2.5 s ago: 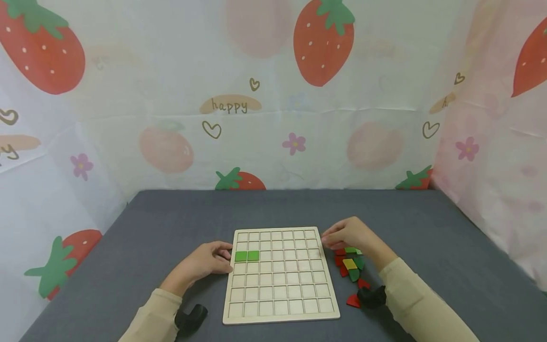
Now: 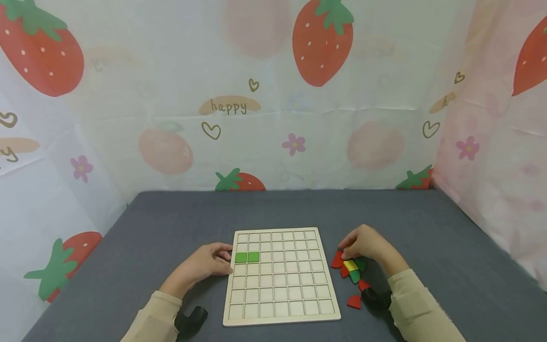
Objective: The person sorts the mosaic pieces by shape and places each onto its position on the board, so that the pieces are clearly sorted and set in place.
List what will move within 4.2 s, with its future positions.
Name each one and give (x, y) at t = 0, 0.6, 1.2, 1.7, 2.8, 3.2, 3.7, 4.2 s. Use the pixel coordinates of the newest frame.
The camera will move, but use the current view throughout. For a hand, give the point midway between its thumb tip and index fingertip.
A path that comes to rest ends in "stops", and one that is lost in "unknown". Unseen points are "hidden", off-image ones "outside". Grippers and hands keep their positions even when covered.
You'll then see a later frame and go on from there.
red square tile: (339, 256) (339, 257) (341, 257) (341, 253) (332, 248) (326, 249) (314, 248) (301, 248)
right hand: (333, 248) (332, 251) (336, 249) (334, 243) (327, 241) (321, 241) (309, 240) (298, 239)

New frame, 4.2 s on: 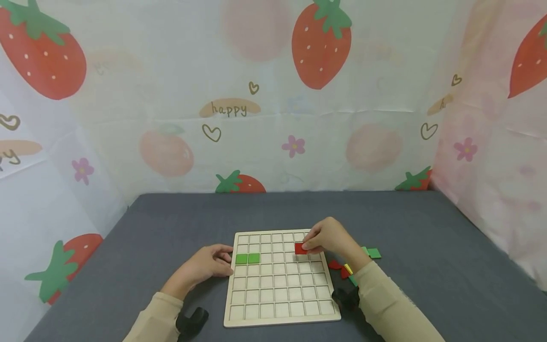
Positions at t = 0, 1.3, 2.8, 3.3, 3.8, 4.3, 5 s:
red square tile: (301, 249) (277, 251) (266, 256) stops
right hand: (298, 240) (275, 243) (265, 248) (266, 250) (268, 243) (293, 233) (318, 230)

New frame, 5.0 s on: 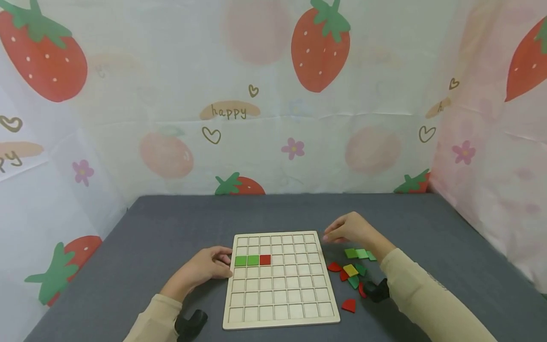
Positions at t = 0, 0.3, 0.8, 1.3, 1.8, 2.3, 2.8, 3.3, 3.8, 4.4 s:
green square tile: (351, 253) (351, 253) (351, 253) (351, 253) (351, 254) (352, 255) (353, 255) (352, 254) (341, 248) (324, 249)
right hand: (317, 232) (325, 232) (333, 235) (339, 241) (342, 247) (342, 249) (343, 249) (342, 245) (333, 240) (318, 241)

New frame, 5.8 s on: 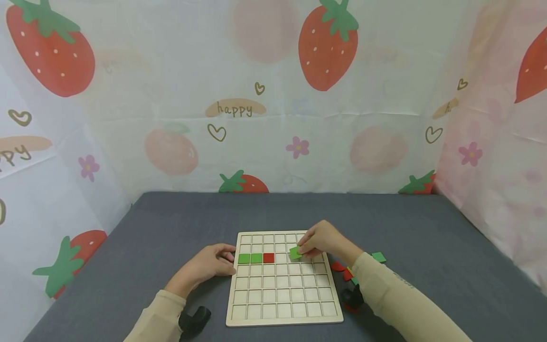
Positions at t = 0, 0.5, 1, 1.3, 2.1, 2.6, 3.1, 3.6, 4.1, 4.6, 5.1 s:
green square tile: (296, 253) (289, 255) (283, 255) stops
right hand: (294, 244) (286, 246) (282, 246) (281, 247) (280, 249) (282, 246) (299, 237) (314, 237) (329, 241) (338, 249) (344, 253)

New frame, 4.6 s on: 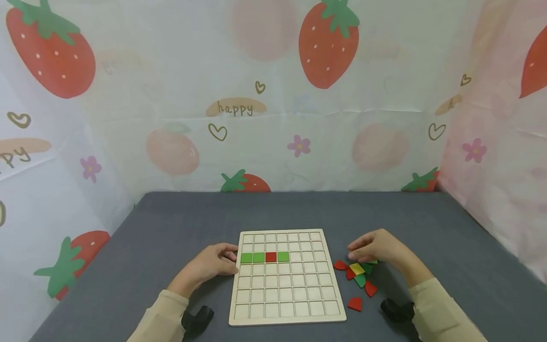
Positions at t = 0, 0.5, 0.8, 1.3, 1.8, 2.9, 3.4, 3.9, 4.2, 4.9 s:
yellow square tile: (357, 269) (357, 269) (357, 269) (356, 269) (356, 271) (354, 268) (345, 260) (331, 257) (325, 256) (312, 252)
right hand: (340, 248) (347, 252) (348, 255) (348, 260) (349, 264) (345, 258) (336, 250) (325, 247) (319, 246) (308, 243)

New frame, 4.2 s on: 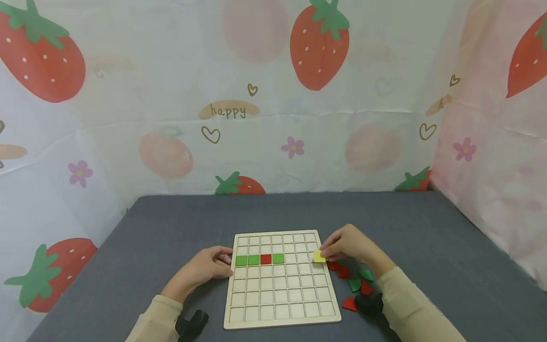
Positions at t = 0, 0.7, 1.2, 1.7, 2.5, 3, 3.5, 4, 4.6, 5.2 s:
yellow square tile: (320, 256) (307, 253) (300, 254) (294, 255) stops
right hand: (314, 247) (302, 244) (295, 243) (290, 245) (288, 248) (287, 249) (296, 242) (316, 237) (340, 232) (356, 233)

